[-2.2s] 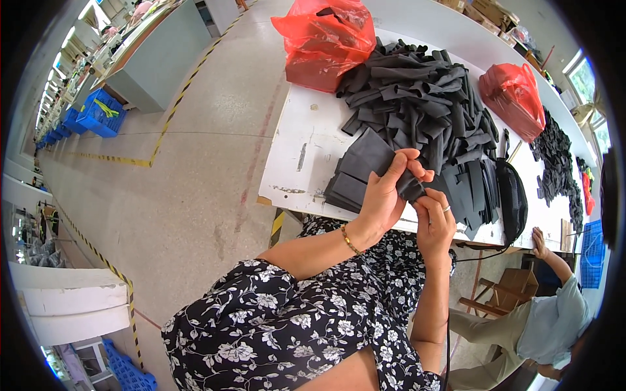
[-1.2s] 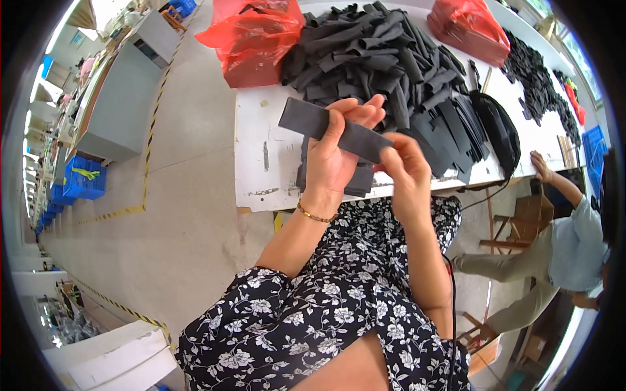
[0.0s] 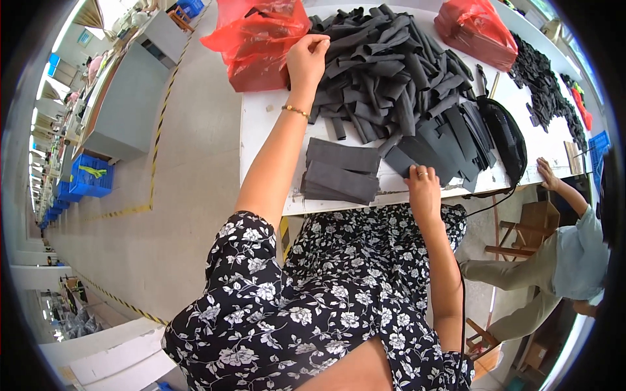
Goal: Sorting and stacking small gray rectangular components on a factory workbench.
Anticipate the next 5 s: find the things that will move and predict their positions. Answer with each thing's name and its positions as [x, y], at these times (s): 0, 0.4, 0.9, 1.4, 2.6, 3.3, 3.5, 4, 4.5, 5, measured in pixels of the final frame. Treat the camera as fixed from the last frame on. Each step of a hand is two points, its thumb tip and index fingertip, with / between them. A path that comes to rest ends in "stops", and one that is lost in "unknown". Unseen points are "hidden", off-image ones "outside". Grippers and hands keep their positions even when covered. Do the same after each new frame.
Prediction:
gray fabric sleeve: hidden hidden [285, 79] [333, 124] [384, 115] [340, 114] [341, 114] [352, 121] [331, 115] [338, 136]
stiff dark rectangular insert: hidden hidden hidden hidden [409, 168] [408, 161] [399, 157] [412, 150] [389, 166] [384, 165]
stiff dark rectangular insert: hidden hidden hidden [418, 190] [401, 190] stops
left hand: [330, 42]/[327, 40] [340, 44]/[337, 39] [273, 64]/[285, 70] [336, 116]/[347, 117] [408, 136]/[409, 114] [349, 108]/[351, 109] [347, 107]/[349, 108] [364, 118]/[364, 116] [371, 125]/[388, 123] [372, 138]/[393, 136]
right hand: [408, 181]/[414, 167] [409, 186]/[410, 179] [410, 179]/[412, 178] [416, 179]/[415, 174] [410, 155]/[417, 146] [404, 177]/[417, 148] [400, 171]/[406, 150] [411, 160]/[411, 147] [386, 184]/[399, 162] [382, 176]/[387, 164]

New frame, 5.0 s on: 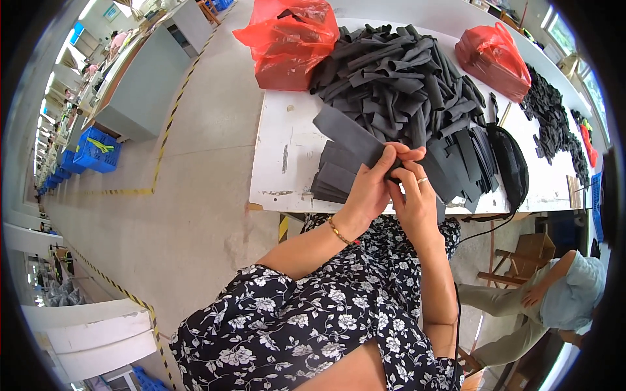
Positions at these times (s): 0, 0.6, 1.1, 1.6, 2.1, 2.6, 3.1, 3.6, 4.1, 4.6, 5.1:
gray fabric sleeve: [356, 141] [356, 145] [355, 147] [353, 140] [367, 156] [364, 158] [359, 167] [358, 144] [367, 162] stops
stiff dark rectangular insert: [406, 204] [406, 204] [406, 204] [406, 204] [406, 204] [406, 204] [406, 204] [406, 204] [406, 204] [412, 203] [434, 177]
left hand: [388, 146]/[407, 147] [372, 136]/[391, 135] [371, 137]/[391, 135] [356, 126]/[380, 119] [330, 136]/[334, 131] [324, 138]/[336, 136] [316, 138]/[329, 136] [320, 106]/[331, 110] [365, 114]/[365, 113] [350, 36]/[348, 38] [410, 63]/[398, 60]
right hand: [392, 184]/[398, 173] [397, 179]/[400, 174] [396, 176]/[400, 169] [404, 157]/[403, 156] [405, 172]/[412, 167] [402, 178]/[403, 169] [392, 191]/[388, 188] [408, 137]/[410, 132] [420, 193]/[425, 182] [414, 217]/[412, 203] [422, 186]/[438, 183]

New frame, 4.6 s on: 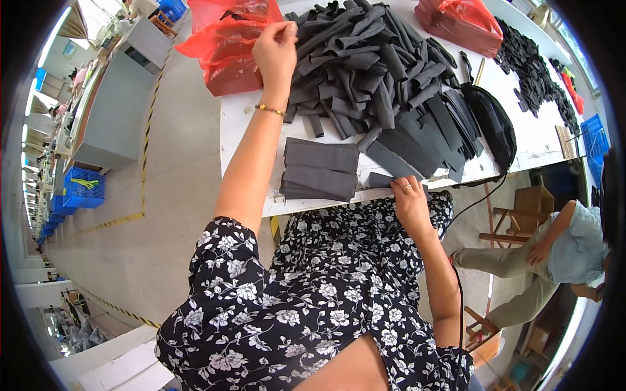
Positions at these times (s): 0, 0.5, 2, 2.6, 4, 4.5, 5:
gray fabric sleeve: hidden hidden [319, 113] [304, 120] [309, 126] [314, 131] [325, 149]
stiff dark rectangular insert: [391, 183] [413, 153] [371, 145] [335, 154] hidden hidden hidden
left hand: [289, 23]/[287, 25] [363, 36]/[350, 35] [329, 112]/[333, 107] [337, 115]/[338, 101] [326, 125]/[349, 123] [304, 114]/[327, 107] [332, 134]/[346, 131]
right hand: [396, 197]/[391, 183] [398, 166]/[414, 160] [376, 149]/[372, 126] [347, 159]/[355, 123] [354, 163]/[358, 161] [357, 163]/[361, 163] [355, 164]/[356, 164]

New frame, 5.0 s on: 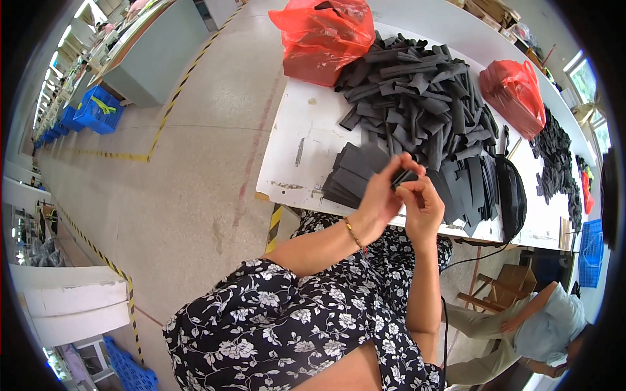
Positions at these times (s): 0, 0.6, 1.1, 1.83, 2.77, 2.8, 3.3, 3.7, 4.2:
gray fabric sleeve: [383, 166] [384, 153] [383, 152] [377, 132] [359, 106] [368, 111] [392, 123] [392, 125] [380, 168]
left hand: [395, 156]/[407, 159] [392, 143]/[408, 146] [390, 143]/[408, 145] [359, 111]/[383, 110] [334, 86]/[356, 83] [338, 84]/[359, 81] [351, 108]/[364, 102] [359, 108]/[368, 104] [355, 146]/[352, 141]
right hand: [404, 189]/[406, 189] [402, 191]/[410, 190] [397, 188]/[406, 186] [410, 174]/[411, 175] [397, 219]/[405, 220] [407, 210]/[412, 211] [414, 164]/[425, 157] [414, 171]/[424, 160] [406, 181]/[407, 182]

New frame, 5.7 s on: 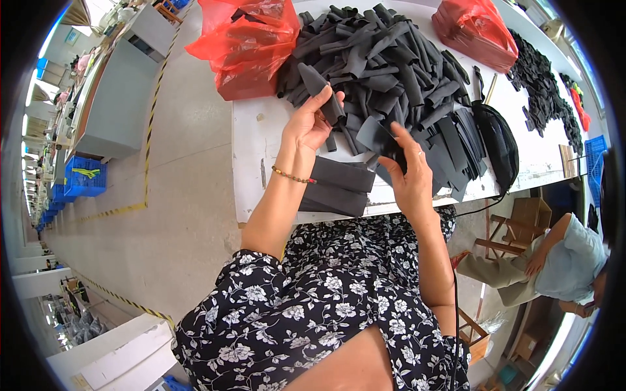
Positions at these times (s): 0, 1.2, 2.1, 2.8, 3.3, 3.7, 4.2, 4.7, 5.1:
gray fabric sleeve: [321, 93] [343, 114] [326, 109] [344, 123] [342, 123] [336, 117] [341, 143] [343, 174] [343, 174]
stiff dark rectangular insert: [383, 143] [396, 138] [379, 148] hidden hidden hidden hidden hidden hidden
left hand: [324, 87]/[325, 89] [352, 105]/[355, 106] [363, 112]/[380, 115] [354, 112]/[374, 111] [347, 109]/[369, 107] [333, 100]/[359, 95] [300, 111]/[311, 106] [299, 140]/[292, 136] [308, 45]/[304, 46]
right hand: [382, 158]/[393, 134] [407, 150]/[396, 131] [382, 166]/[389, 151] [387, 153]/[388, 148] [377, 152]/[385, 143] [389, 129]/[383, 130] [379, 152]/[381, 153] [385, 183]/[395, 179] [398, 191]/[400, 183]

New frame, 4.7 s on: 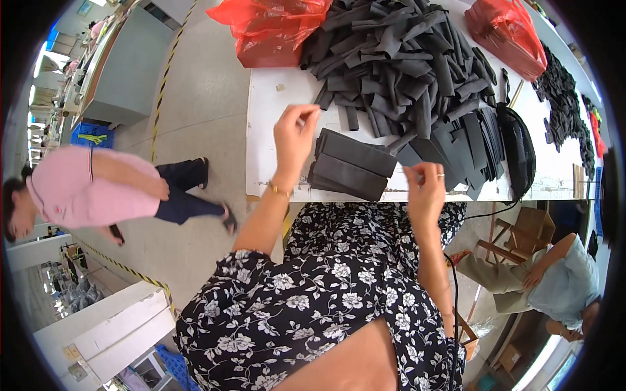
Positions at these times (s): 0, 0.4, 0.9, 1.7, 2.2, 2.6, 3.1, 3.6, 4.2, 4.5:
gray fabric sleeve: hidden hidden hidden [358, 54] [372, 75] [369, 82] [374, 91] [382, 95] [369, 82] [362, 85]
stiff dark rectangular insert: hidden hidden [455, 161] [422, 135] [432, 132] [428, 130] [459, 137] [447, 136] [429, 131] [422, 144]
left hand: [323, 115]/[316, 110] [343, 20]/[338, 20] [382, 26]/[375, 16] [362, 55]/[368, 53] [376, 71]/[383, 72] [378, 73]/[387, 81] [383, 82]/[391, 91] [393, 87]/[399, 94] [415, 96]/[415, 88] [420, 105]/[433, 107]
right hand: [406, 172]/[417, 169] [416, 182]/[418, 174] [449, 169]/[457, 165] [411, 150]/[427, 120] [423, 147]/[435, 122] [424, 146]/[434, 124] [443, 140]/[456, 125] [435, 145]/[443, 124] [418, 144]/[444, 113] [420, 162]/[438, 144]

